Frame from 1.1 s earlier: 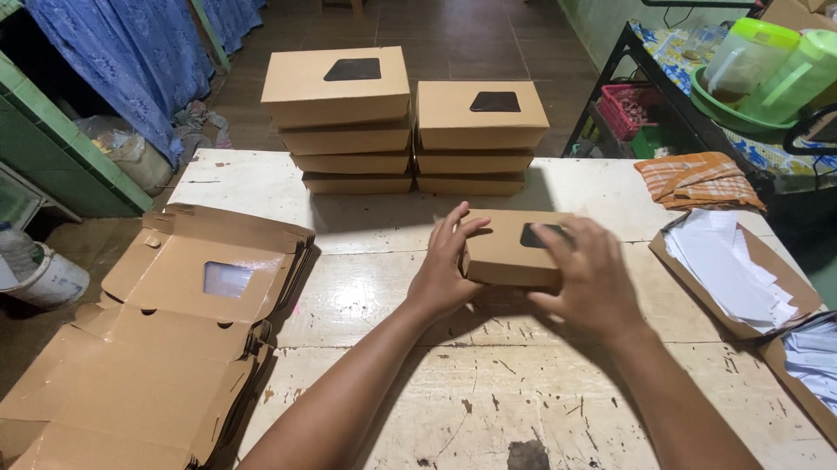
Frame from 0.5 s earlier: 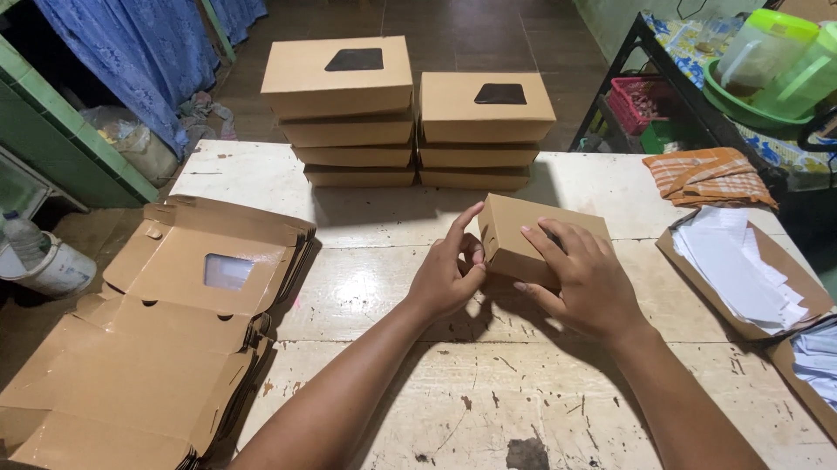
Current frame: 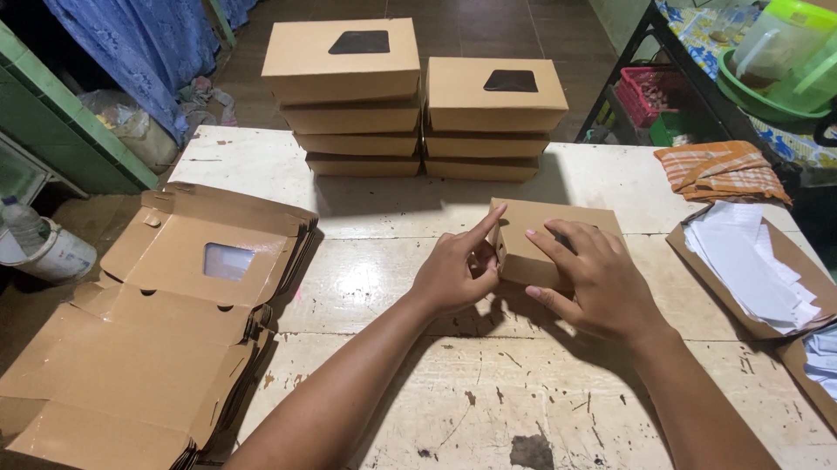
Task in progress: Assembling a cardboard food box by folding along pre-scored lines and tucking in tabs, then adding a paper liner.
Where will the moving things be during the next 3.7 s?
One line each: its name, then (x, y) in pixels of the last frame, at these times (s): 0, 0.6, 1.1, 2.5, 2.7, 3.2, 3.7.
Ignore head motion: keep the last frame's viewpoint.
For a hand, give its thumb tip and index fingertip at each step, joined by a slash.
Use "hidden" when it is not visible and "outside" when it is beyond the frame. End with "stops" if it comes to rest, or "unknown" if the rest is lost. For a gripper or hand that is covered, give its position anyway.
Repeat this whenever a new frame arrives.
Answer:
brown cardboard food box with window: (555, 243) (561, 247) (553, 249) (528, 285) (531, 287) outside (491, 65)
left hand: (491, 275)/(505, 207) (490, 281)/(511, 219) (489, 244)/(492, 211) (488, 253)/(490, 228) (466, 236)/(480, 221) (472, 234)/(484, 230) (472, 231)/(486, 230)
right hand: (528, 292)/(527, 235) (520, 301)/(518, 236) (505, 303)/(511, 245) (525, 349)/(515, 258) (538, 354)/(523, 254) (530, 80)/outside (485, 107)/(473, 35)

